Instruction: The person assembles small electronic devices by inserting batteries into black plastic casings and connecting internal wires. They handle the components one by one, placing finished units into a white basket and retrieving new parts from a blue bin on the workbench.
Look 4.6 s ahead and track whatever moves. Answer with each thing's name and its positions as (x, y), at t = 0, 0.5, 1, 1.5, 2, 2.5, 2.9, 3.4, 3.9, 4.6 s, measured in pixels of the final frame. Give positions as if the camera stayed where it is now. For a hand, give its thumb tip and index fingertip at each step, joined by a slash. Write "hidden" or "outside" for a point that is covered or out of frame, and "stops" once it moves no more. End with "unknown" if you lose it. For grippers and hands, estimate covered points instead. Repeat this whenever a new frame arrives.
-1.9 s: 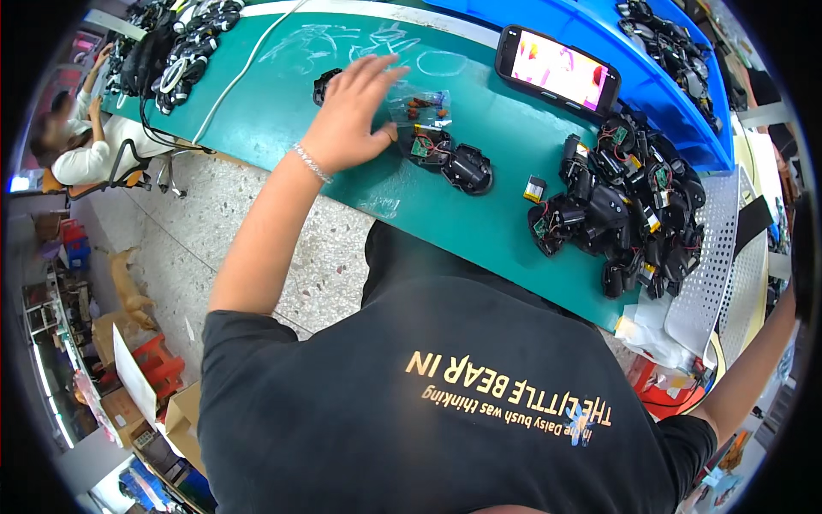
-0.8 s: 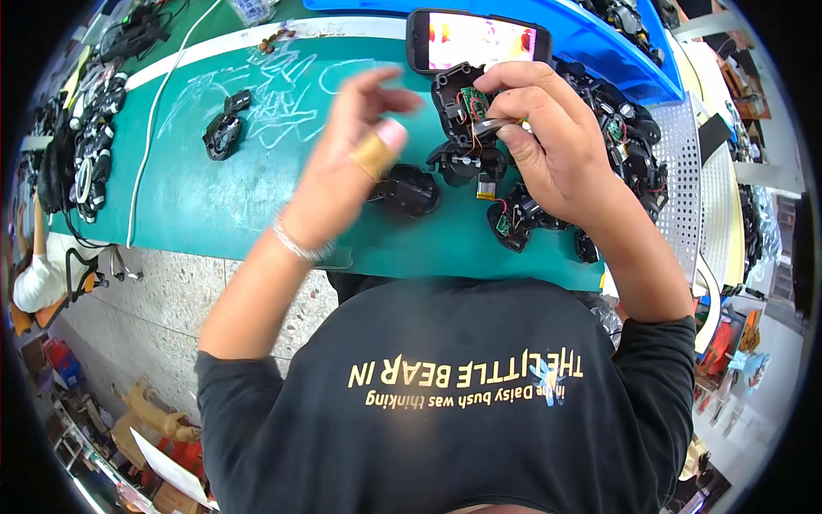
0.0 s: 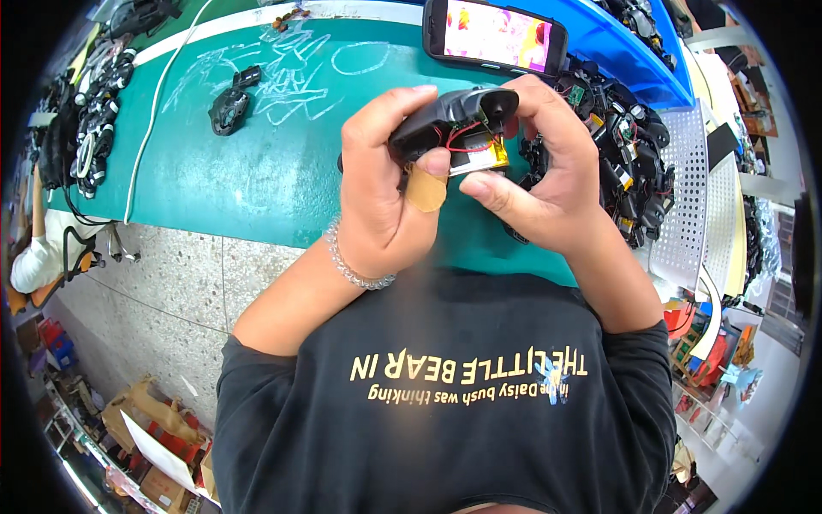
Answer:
black plastic casing with circuit board: (450, 121) (464, 128) (462, 133) (484, 157) (563, 262) (563, 255) (561, 248) (563, 242) (566, 243) (567, 247)
silver battery with yellow tape: (477, 157) (499, 153) (501, 111) (557, 113) (591, 212) (581, 158) (573, 146) stops
left hand: (447, 158)/(415, 86) (461, 156)/(447, 99) (448, 128)/(462, 67) (493, 160)/(497, 89) (597, 224)/(583, 226) (581, 165)/(575, 183) (572, 151)/(569, 173) (569, 145)/(566, 167) (574, 147)/(571, 169) (572, 155)/(569, 177)
right hand: (461, 182)/(489, 111) (477, 175)/(492, 124) (486, 125)/(496, 112) (567, 133)/(562, 112) (602, 234)/(611, 200) (688, 258)/(691, 242) (669, 265)/(673, 240) (675, 239)/(677, 230) (676, 235)/(679, 232) (716, 202)/(717, 191)

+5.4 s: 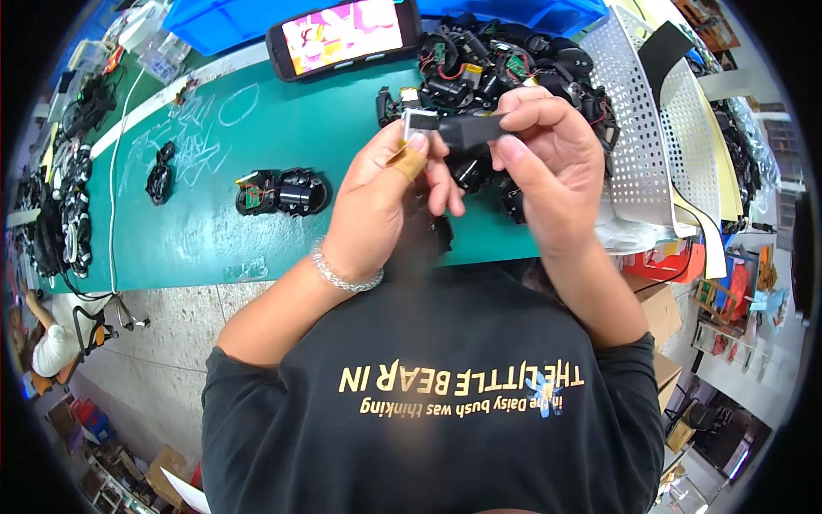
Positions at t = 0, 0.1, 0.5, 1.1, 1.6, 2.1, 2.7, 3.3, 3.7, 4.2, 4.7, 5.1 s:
black plastic casing with circuit board: (433, 225) (428, 224) (412, 226) (412, 229) (424, 226) (424, 225) hidden hidden (419, 231) (420, 235) (423, 230) (425, 222)
silver battery with yellow tape: (420, 122) (419, 128) (395, 132) (401, 144) (413, 143) (407, 148) (420, 195) (428, 230) (431, 152) (419, 155) (441, 150) (434, 139)
small black foam strip: (471, 130) (457, 145) (441, 150) (406, 156) (421, 153) (423, 156) (421, 209) (427, 244) (440, 152) (428, 154) hidden hidden
left hand: (417, 132)/(447, 150) (421, 137)/(450, 147) (396, 148)/(423, 143) (404, 167)/(409, 157) (416, 168)/(410, 161) (407, 170)/(411, 155) (413, 208)/(436, 218) (423, 230)/(446, 240) (414, 176)/(420, 159) (403, 213)/(417, 179) (401, 208)/(425, 173) (402, 199)/(419, 168)
right hand: (502, 142)/(502, 111) (477, 138)/(476, 107) (456, 140)/(466, 125) (421, 150)/(436, 133) (419, 154)/(449, 128) (418, 162)/(443, 138) (448, 200)/(435, 182) (433, 243)/(415, 204) (431, 172)/(429, 150) (419, 163)/(412, 142) (438, 156)/(443, 145) (427, 151)/(408, 135)

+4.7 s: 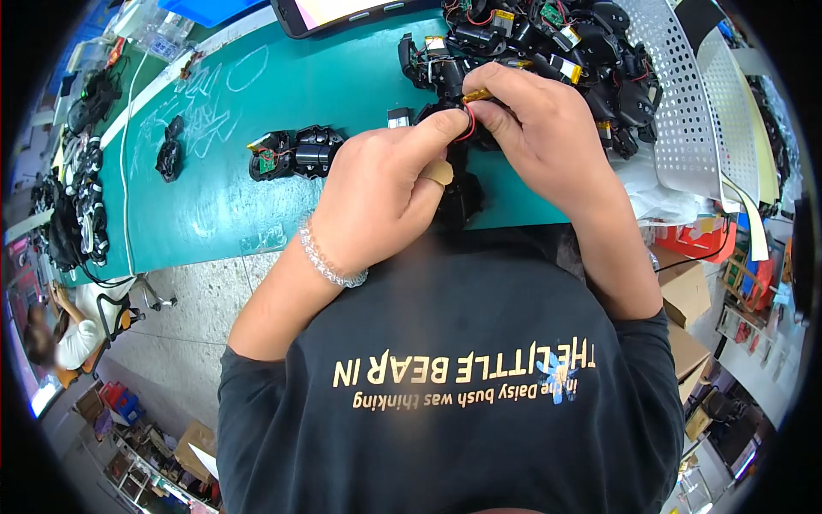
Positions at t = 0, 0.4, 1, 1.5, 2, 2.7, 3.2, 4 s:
black plastic casing with circuit board: (460, 186) (462, 177) (442, 160) (399, 153) (396, 153) (415, 158) (428, 156) (424, 154)
silver battery with yellow tape: (478, 96) (471, 81) (467, 88) (436, 145) (419, 130) (412, 130) (411, 120) (404, 108)
left hand: (433, 162)/(460, 121) (435, 152)/(454, 116) (425, 155)/(431, 128) (386, 152)/(377, 115) (399, 151)/(385, 117) (398, 156)/(389, 127) (405, 147)/(396, 125) (393, 141)/(397, 117)
right hand: (475, 103)/(480, 91) (464, 93)/(440, 77) (444, 106)/(451, 87) (427, 154)/(433, 132) (413, 142)/(418, 120) (418, 147)/(427, 126) (431, 120)/(442, 112) (415, 115)/(435, 103)

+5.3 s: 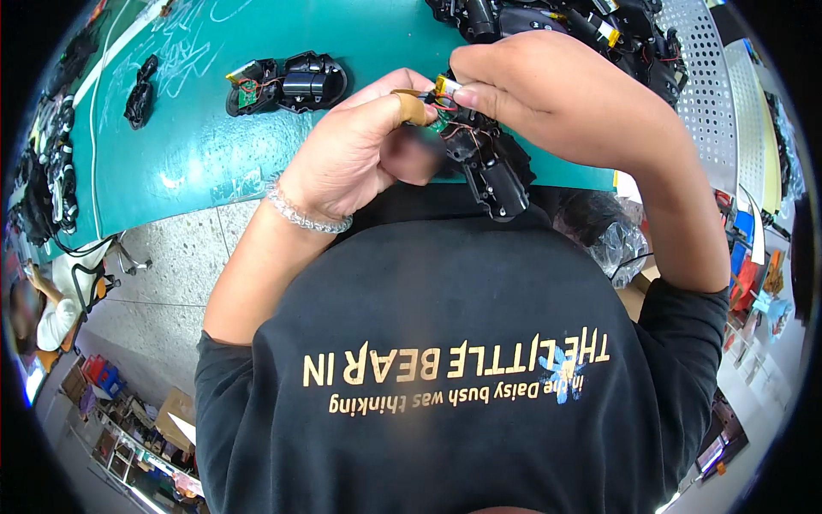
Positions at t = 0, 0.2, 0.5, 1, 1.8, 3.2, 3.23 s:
black plastic casing with circuit board: (478, 154) (478, 172) (479, 182) (475, 186) (368, 149) (189, 109) (189, 109)
silver battery with yellow tape: (450, 89) (464, 112) (469, 131) (467, 141) (358, 128) (179, 140) (179, 140)
left hand: (427, 106)/(444, 96) (440, 129)/(456, 115) (448, 146)/(456, 141) (444, 148)/(454, 143) (357, 154)/(355, 111) (322, 87)/(309, 49) (338, 99)/(327, 64)
right hand: (467, 96)/(497, 88) (482, 119)/(499, 114) (485, 143)/(502, 139) (483, 160)/(500, 157) (403, 148)/(413, 101) (470, 149)/(471, 106) (470, 155)/(470, 115)

